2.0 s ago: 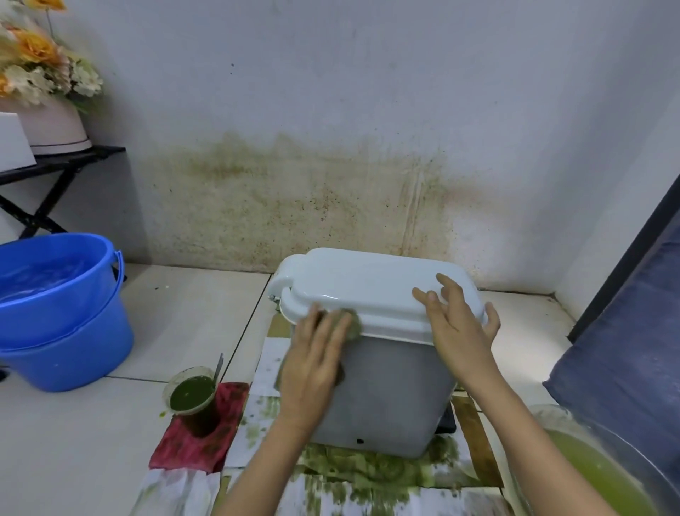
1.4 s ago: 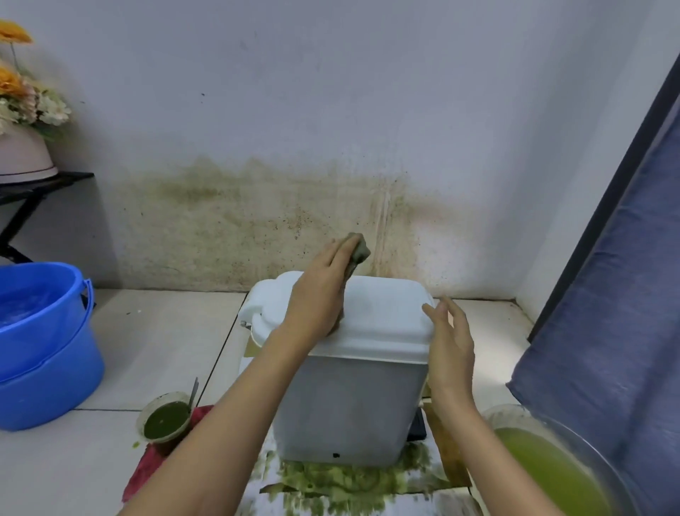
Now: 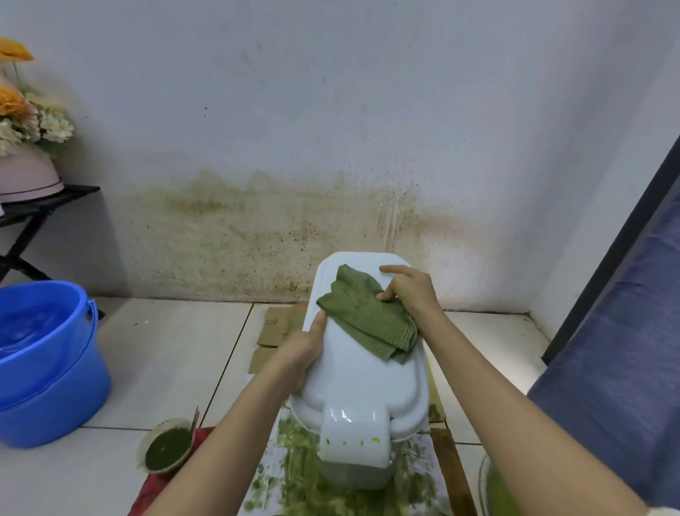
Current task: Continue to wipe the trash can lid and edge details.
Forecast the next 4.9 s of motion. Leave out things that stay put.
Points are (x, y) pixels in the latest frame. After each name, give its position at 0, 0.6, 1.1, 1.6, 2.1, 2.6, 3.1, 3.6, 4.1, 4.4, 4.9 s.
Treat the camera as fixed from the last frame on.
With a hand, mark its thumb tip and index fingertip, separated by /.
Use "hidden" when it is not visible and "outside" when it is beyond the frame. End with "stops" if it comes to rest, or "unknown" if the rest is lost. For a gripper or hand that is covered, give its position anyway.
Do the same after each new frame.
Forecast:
gray trash can with white lid: (361, 372) (358, 388) (358, 403) (358, 403) (358, 403) (358, 403) (358, 403) (358, 403) (358, 403) (356, 400) (353, 411)
green rag: (368, 312) (361, 320) (360, 328) (369, 336) (374, 323) (376, 271) (361, 347) (368, 399) (349, 367) (348, 395) (361, 414)
left hand: (323, 309)/(315, 336) (322, 316)/(326, 335) (345, 310)/(319, 325) (348, 296)/(330, 270) (388, 220)/(344, 176) (328, 222)/(339, 213) (334, 319)/(343, 297) (374, 409)/(369, 378) (373, 355)/(352, 319) (360, 368)/(363, 340) (369, 414)/(365, 380)
right hand: (386, 300)/(375, 270) (372, 315)/(396, 309) (372, 300)/(374, 307) (368, 325)/(383, 304) (376, 238)/(389, 237) (433, 241)/(428, 225) (404, 329)/(410, 315) (427, 339)/(421, 325) (404, 354)/(403, 333) (402, 353)/(402, 334) (402, 361)/(403, 338)

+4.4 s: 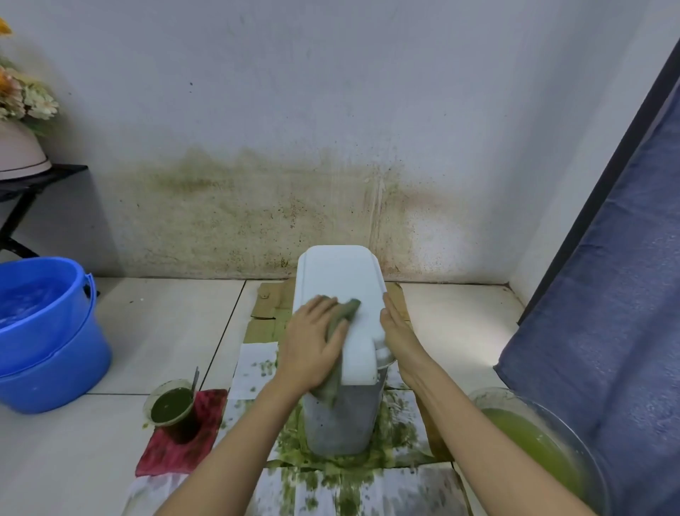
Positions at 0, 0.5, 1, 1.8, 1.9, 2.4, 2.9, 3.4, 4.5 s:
gray trash can with white lid: (342, 351) (340, 359) (334, 330) (338, 341) (340, 341) (339, 340) (340, 345) (341, 350) (337, 320)
green rag: (334, 340) (345, 354) (336, 291) (324, 311) (309, 332) (315, 324) (316, 338) (354, 362) (334, 302)
left hand: (344, 317)/(347, 295) (352, 355)/(349, 329) (342, 292)/(341, 268) (326, 312)/(325, 289) (294, 300)/(293, 288) (314, 313)/(314, 299) (319, 335)/(316, 318) (364, 369)/(378, 349) (348, 314)/(340, 286)
right hand: (382, 307)/(383, 292) (381, 313)/(383, 295) (363, 278)/(358, 262) (372, 300)/(362, 283) (375, 301)/(365, 284) (376, 298)/(368, 282) (376, 310)/(369, 291) (385, 322)/(369, 311) (357, 234)/(350, 229)

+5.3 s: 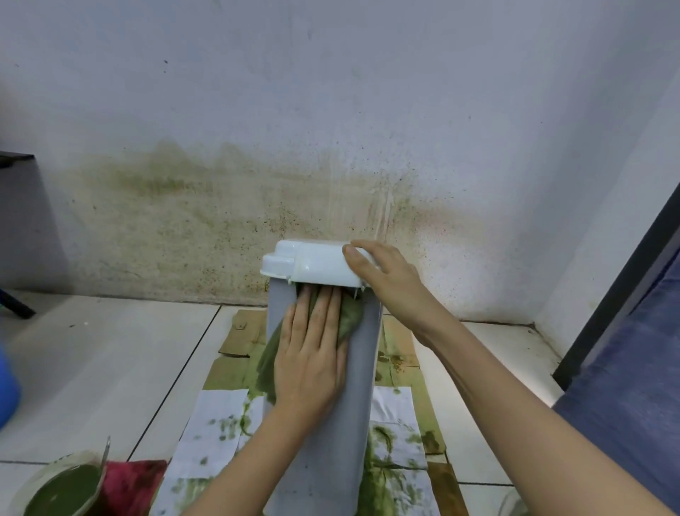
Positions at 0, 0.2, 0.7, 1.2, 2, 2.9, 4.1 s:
gray trash can with white lid: (321, 378) (316, 374) (332, 376) (322, 369) (326, 358) (314, 358) (324, 376)
green rag: (317, 332) (311, 382) (326, 435) (303, 451) (300, 464) (286, 386) (289, 397)
left hand: (338, 325)/(326, 282) (336, 400)/(359, 364) (347, 456)/(381, 423) (323, 479)/(360, 449) (315, 472)/(351, 451) (291, 380)/(265, 351) (278, 375)/(263, 349)
right hand: (346, 247)/(346, 239) (360, 238)/(344, 243) (386, 243)/(359, 257) (334, 259)/(352, 247) (342, 256)/(355, 248) (325, 264)/(347, 254) (345, 296)/(360, 272)

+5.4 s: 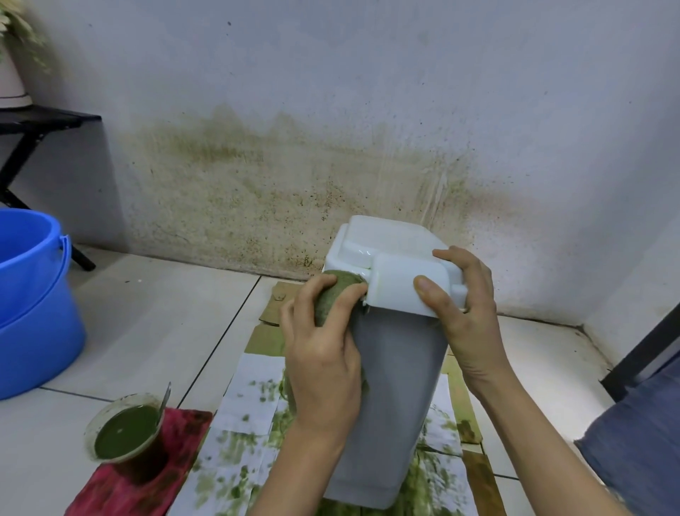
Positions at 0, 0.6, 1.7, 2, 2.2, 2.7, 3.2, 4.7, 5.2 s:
gray trash can with white lid: (388, 351) (382, 356) (382, 360) (379, 361) (380, 359) (377, 356) (382, 348) (377, 395) (380, 399)
green rag: (336, 309) (314, 311) (360, 333) (329, 304) (342, 342) (319, 312) (345, 343) (309, 439) (380, 446)
left hand: (334, 314)/(355, 280) (312, 318)/(338, 290) (357, 302)/(365, 274) (322, 302)/(331, 268) (334, 330)/(350, 289) (318, 291)/(298, 254) (363, 348)/(331, 301) (287, 384)/(303, 375) (377, 377)/(350, 306)
right hand: (421, 284)/(431, 252) (413, 297)/(429, 260) (413, 300)/(430, 263) (410, 306)/(427, 267) (411, 301)/(428, 263) (408, 288)/(422, 257) (415, 258)/(424, 237) (395, 428)/(431, 347) (559, 397)/(519, 361)

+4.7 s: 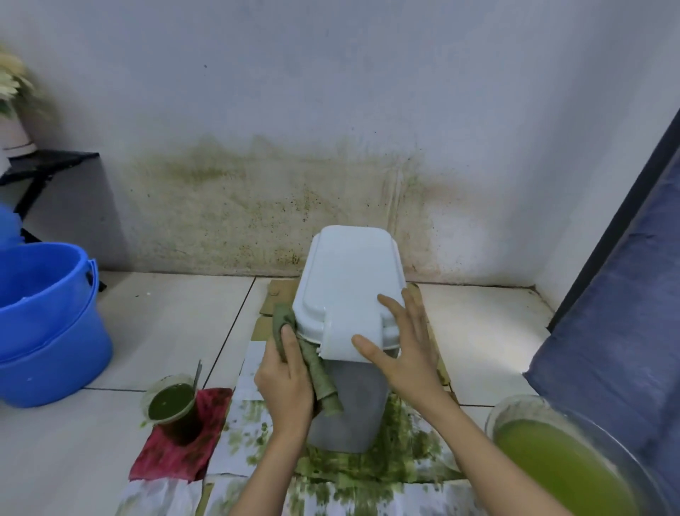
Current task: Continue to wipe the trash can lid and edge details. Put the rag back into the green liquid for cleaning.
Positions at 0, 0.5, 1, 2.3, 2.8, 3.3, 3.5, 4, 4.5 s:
green rag: (306, 360) (341, 339) (361, 332) (383, 392) (411, 345) (398, 342) (418, 375) (514, 334) (585, 393)
left hand: (288, 324)/(298, 326) (334, 301)/(319, 269) (339, 270)/(342, 253) (389, 317)/(373, 280) (393, 318)/(375, 282) (372, 303)/(360, 275) (376, 303)/(361, 275) (561, 315)/(536, 309) (575, 383)/(575, 331)
right hand: (355, 339)/(376, 294) (445, 308)/(433, 296) (348, 317)/(359, 276) (400, 331)/(393, 325) (447, 310)/(428, 307) (401, 274)/(394, 273) (415, 305)/(403, 305) (546, 274)/(517, 266) (607, 376)/(604, 372)

